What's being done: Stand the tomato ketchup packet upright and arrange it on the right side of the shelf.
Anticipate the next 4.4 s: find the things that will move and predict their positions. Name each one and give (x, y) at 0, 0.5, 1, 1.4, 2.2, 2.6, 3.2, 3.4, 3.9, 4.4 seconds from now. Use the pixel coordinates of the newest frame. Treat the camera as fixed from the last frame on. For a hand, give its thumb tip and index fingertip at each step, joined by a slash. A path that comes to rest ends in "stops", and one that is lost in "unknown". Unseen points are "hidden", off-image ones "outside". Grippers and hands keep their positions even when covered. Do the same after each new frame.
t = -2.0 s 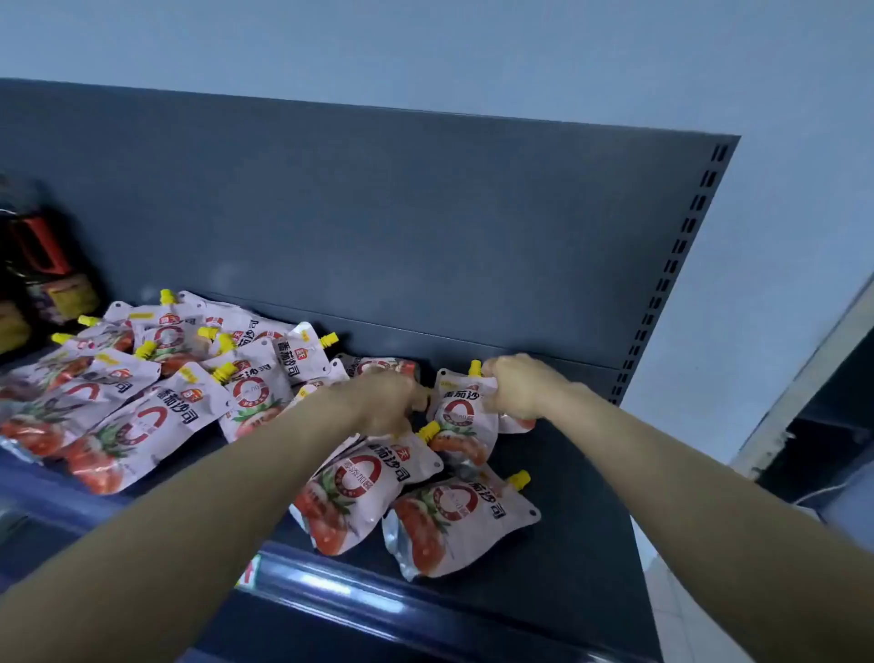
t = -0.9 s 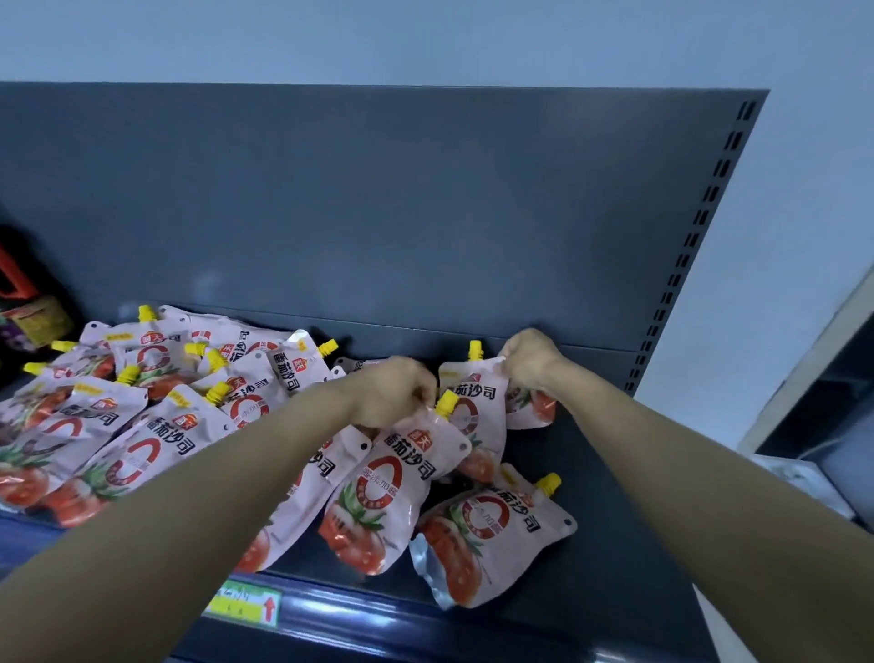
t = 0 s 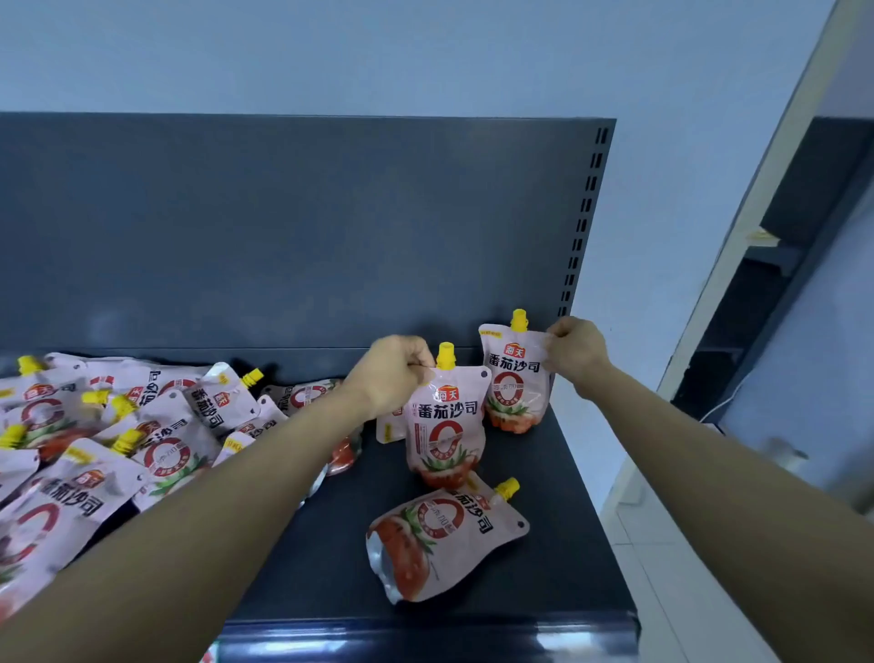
pink ketchup pouch with yellow cap: (515, 376) (489, 366) (504, 370) (500, 373) (510, 360) (513, 359) (516, 345) stops
pink ketchup pouch with yellow cap: (445, 424) (446, 422) (462, 418) (458, 421) (486, 416) (487, 422) (460, 411) stops
pink ketchup pouch with yellow cap: (444, 537) (444, 537) (444, 537) (444, 537) (444, 537) (444, 537) (444, 537) (437, 535) (416, 530) (465, 479)
left hand: (424, 371)/(429, 378) (418, 391)/(422, 398) (435, 384)/(427, 389) (427, 388)/(421, 394) (459, 379)/(452, 392) (456, 379)/(457, 378) (390, 444)/(398, 417) (362, 479)/(371, 451) (347, 502)/(361, 472) (363, 470)/(377, 449)
right hand: (558, 346)/(548, 344) (506, 335)/(499, 333) (511, 349)/(516, 344) (513, 352)/(511, 338) (536, 333)/(531, 321) (548, 327)/(553, 323) (471, 489)/(495, 467) (454, 532)/(485, 497) (485, 532)/(482, 536) (509, 423)/(493, 408)

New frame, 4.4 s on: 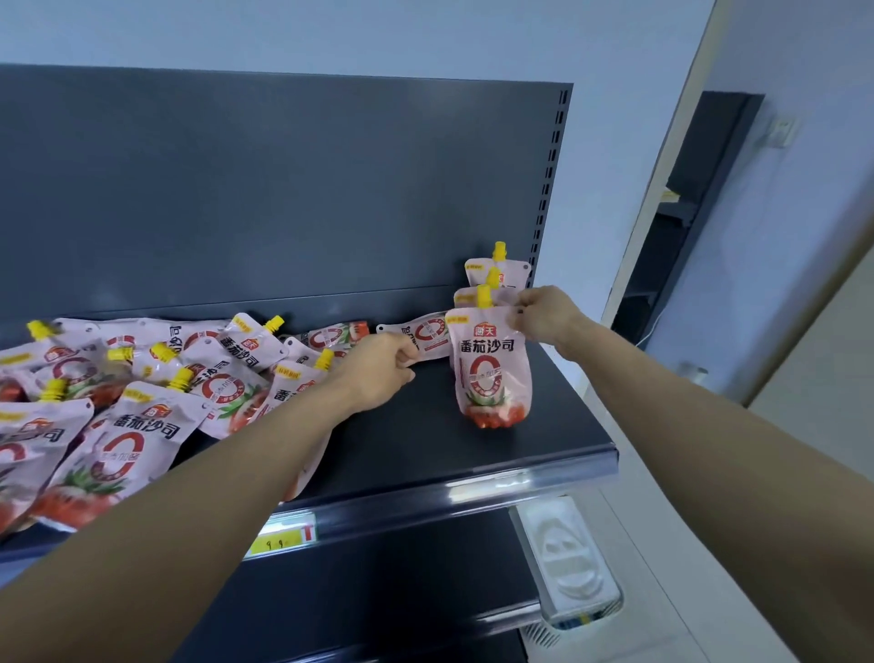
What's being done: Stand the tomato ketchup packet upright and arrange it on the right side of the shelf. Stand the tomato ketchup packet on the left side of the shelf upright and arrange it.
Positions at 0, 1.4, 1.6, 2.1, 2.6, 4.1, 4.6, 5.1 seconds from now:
pink ketchup pouch with yellow cap: (489, 366) (499, 354) (499, 351) (501, 354) (503, 349) (500, 328) (475, 331) (475, 331)
pink ketchup pouch with yellow cap: (421, 336) (421, 336) (431, 326) (444, 316) (451, 368) (510, 395) (502, 407) (502, 407)
left hand: (410, 369)/(416, 355) (387, 353)/(371, 336) (397, 336)/(384, 335) (426, 285)/(407, 290) (446, 306)/(426, 318) (505, 369)/(500, 363) (395, 316)/(396, 293) (271, 400)/(269, 368)
right hand: (519, 319)/(503, 313) (509, 324)/(499, 318) (509, 320)/(516, 319) (510, 321)/(518, 318) (512, 310)/(522, 312) (543, 304)/(521, 311) (449, 268)/(439, 262) (350, 327)/(342, 324)

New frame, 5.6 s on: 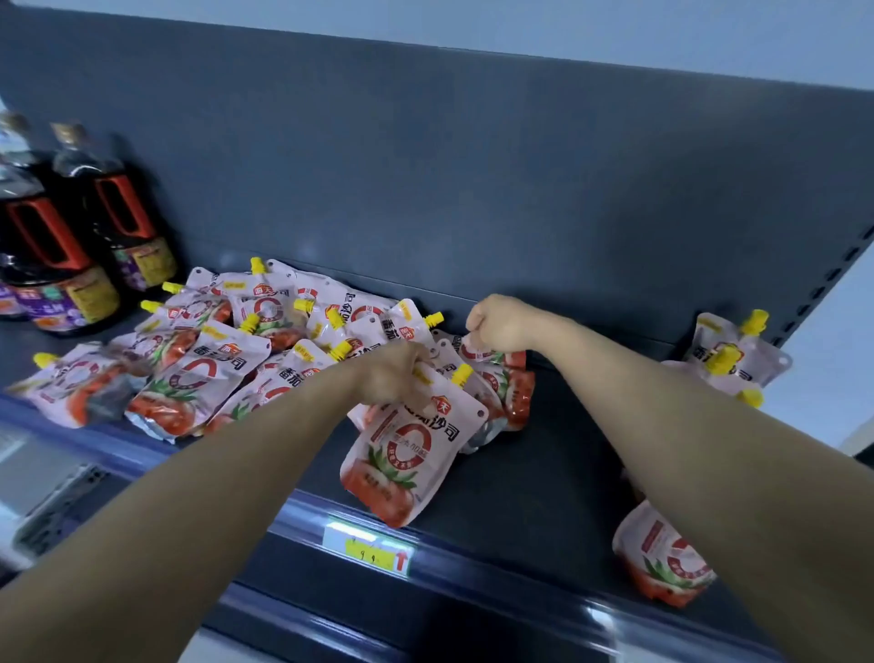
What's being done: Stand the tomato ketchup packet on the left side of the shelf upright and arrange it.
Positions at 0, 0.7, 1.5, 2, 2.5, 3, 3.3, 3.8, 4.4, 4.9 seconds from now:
pink ketchup pouch with yellow cap: (408, 448) (355, 427) (473, 477) stops
pink ketchup pouch with yellow cap: (471, 390) (460, 413) (545, 441) (550, 434) stops
pink ketchup pouch with yellow cap: (497, 358) (497, 358) (497, 358) (497, 358) (497, 358) (497, 358) (497, 362) (503, 363) (527, 325) (575, 328)
pink ketchup pouch with yellow cap: (407, 327) (407, 327) (407, 327) (407, 327) (407, 327) (421, 356) (422, 360) (426, 362) (434, 315) (528, 324)
left hand: (433, 413)/(429, 374) (352, 373)/(345, 362) (476, 426)/(477, 425) (433, 347)/(442, 348) (393, 340)/(399, 330) (407, 355)/(410, 325) (415, 369)/(417, 318) (417, 365)/(423, 334) (432, 296)/(426, 290) (519, 303)/(515, 297)
right hand: (470, 341)/(472, 341) (470, 354)/(474, 352) (579, 399)/(569, 384) (538, 324)/(534, 318) (475, 336)/(463, 318) (462, 367)/(463, 340) (465, 372)/(474, 357) (486, 377)/(479, 360) (543, 308)/(539, 299) (602, 317)/(610, 320)

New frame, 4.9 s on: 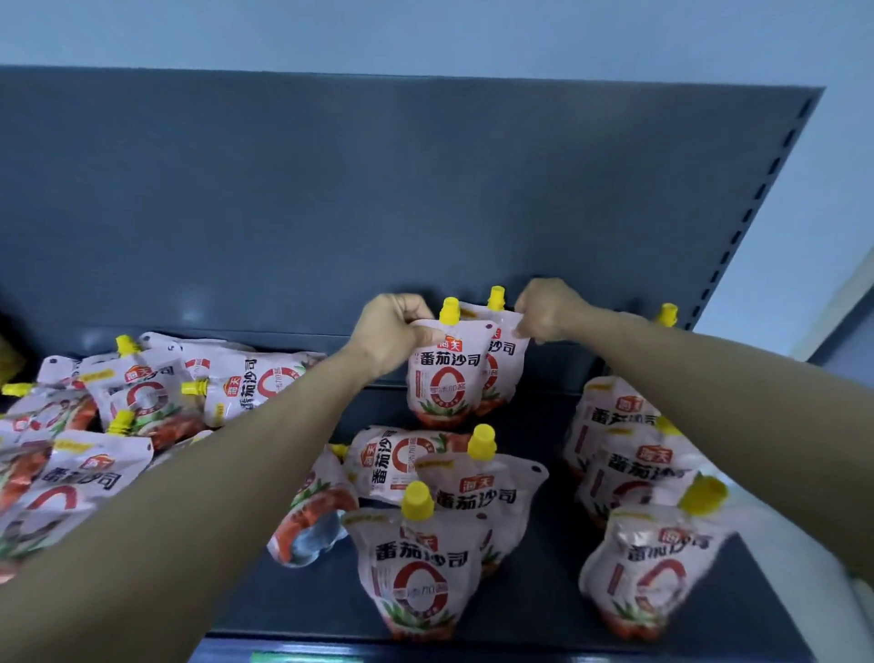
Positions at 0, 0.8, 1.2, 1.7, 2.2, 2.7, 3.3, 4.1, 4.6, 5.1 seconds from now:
pink ketchup pouch with yellow cap: (501, 351) (484, 333) (474, 322) stops
pink ketchup pouch with yellow cap: (447, 369) (473, 404) stops
pink ketchup pouch with yellow cap: (314, 510) (314, 510) (314, 510) (308, 493) (328, 502) (316, 456) (307, 447) (360, 422) (348, 420) (348, 420)
pink ketchup pouch with yellow cap: (403, 459) (403, 459) (403, 459) (403, 459) (415, 458) (395, 426) (369, 372) (355, 347) stops
left hand: (438, 338)/(431, 335) (398, 346)/(402, 328) (287, 422)/(293, 405) (290, 468)/(270, 427) (288, 467)/(268, 457) (280, 386)/(280, 386) (283, 388)/(285, 389) (346, 380)/(345, 381) (232, 274)/(254, 258) outside/(1, 95)
right hand: (526, 333)/(534, 338) (437, 321)/(438, 322) (352, 408)/(343, 384) (372, 457)/(343, 428) (371, 476)/(370, 445) (359, 394)/(361, 373) (377, 331)/(373, 327) (381, 309)/(376, 292) (300, 249)/(299, 205) (111, 138)/(125, 73)

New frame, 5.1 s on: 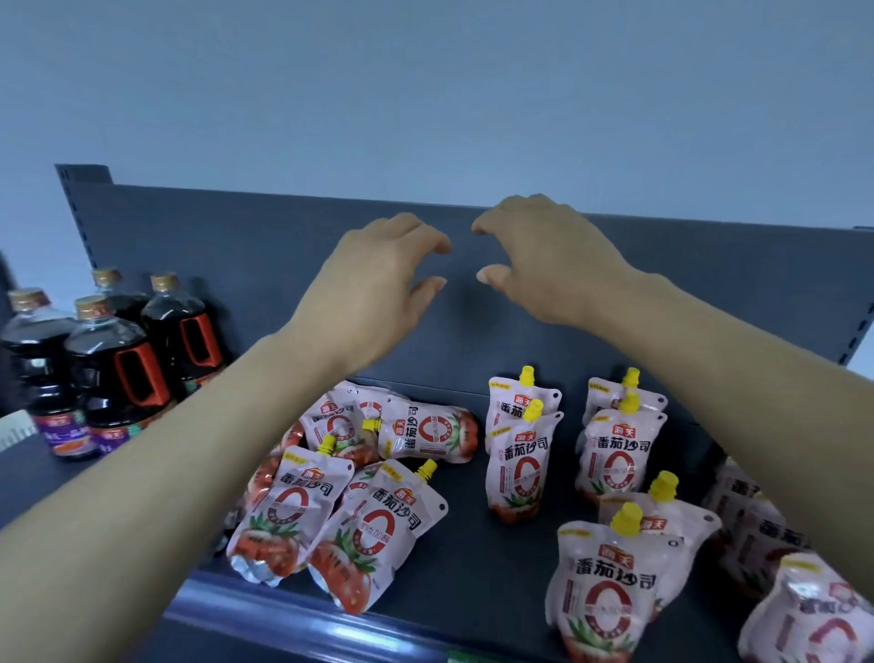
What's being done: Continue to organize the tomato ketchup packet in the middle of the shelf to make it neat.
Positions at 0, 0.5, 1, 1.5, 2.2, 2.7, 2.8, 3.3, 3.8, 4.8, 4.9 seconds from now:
pink ketchup pouch with yellow cap: (377, 532) (377, 532) (372, 540) (350, 534) (356, 501) (361, 509) (364, 516) (446, 535) (498, 549) (498, 571) (498, 571)
pink ketchup pouch with yellow cap: (427, 431) (427, 431) (427, 431) (430, 432) (400, 412) (421, 443) (433, 458) (517, 493) (528, 468) stops
left hand: (438, 273)/(443, 242) (393, 390)/(400, 350) (403, 485)/(407, 454) (360, 463)/(351, 452) (351, 436)/(336, 428) (355, 452)/(340, 444) (362, 457)/(342, 449) (445, 479)/(429, 472) (489, 498)/(474, 490) (336, 362)/(338, 343) (312, 388)/(316, 370)
right hand: (479, 262)/(479, 227) (428, 345)/(425, 321) (443, 393)/(426, 392) (414, 431)/(374, 407) (394, 380)/(395, 370) (429, 399)/(430, 390) (443, 415)/(444, 405) (522, 457)/(534, 450) (554, 422)/(537, 426) (401, 362)/(397, 337) (377, 373)/(373, 351)

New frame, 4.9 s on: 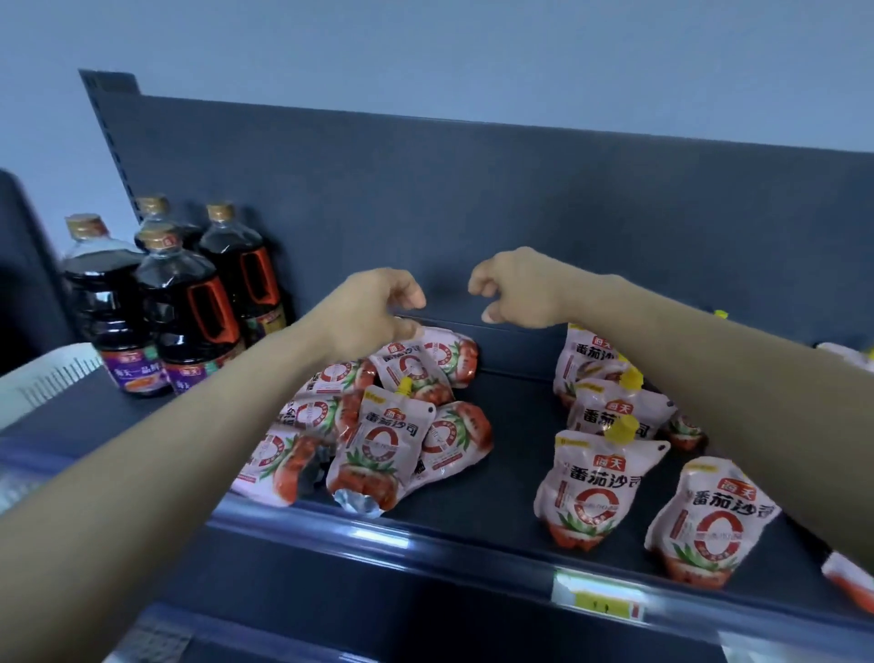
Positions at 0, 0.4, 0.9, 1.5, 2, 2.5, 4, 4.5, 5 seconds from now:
pink ketchup pouch with yellow cap: (380, 447) (380, 447) (372, 449) (316, 436) (326, 437) (383, 426) (456, 463) (456, 466) (459, 471)
pink ketchup pouch with yellow cap: (449, 440) (449, 440) (449, 440) (428, 456) (442, 441) (454, 405) (491, 391) stops
left hand: (423, 326)/(423, 307) (381, 411)/(388, 385) (389, 411)/(384, 406) (319, 394)/(294, 390) (338, 393)/(312, 390) (391, 390)/(378, 386) (464, 419)/(457, 417) (467, 398)/(464, 396) (385, 353)/(374, 339)
right hand: (485, 312)/(473, 289) (443, 381)/(434, 365) (455, 413)/(450, 397) (424, 458)/(396, 419) (441, 421)/(436, 414) (465, 385)/(455, 367) (504, 388)/(506, 383) (540, 367)/(498, 364) (452, 327)/(429, 301)

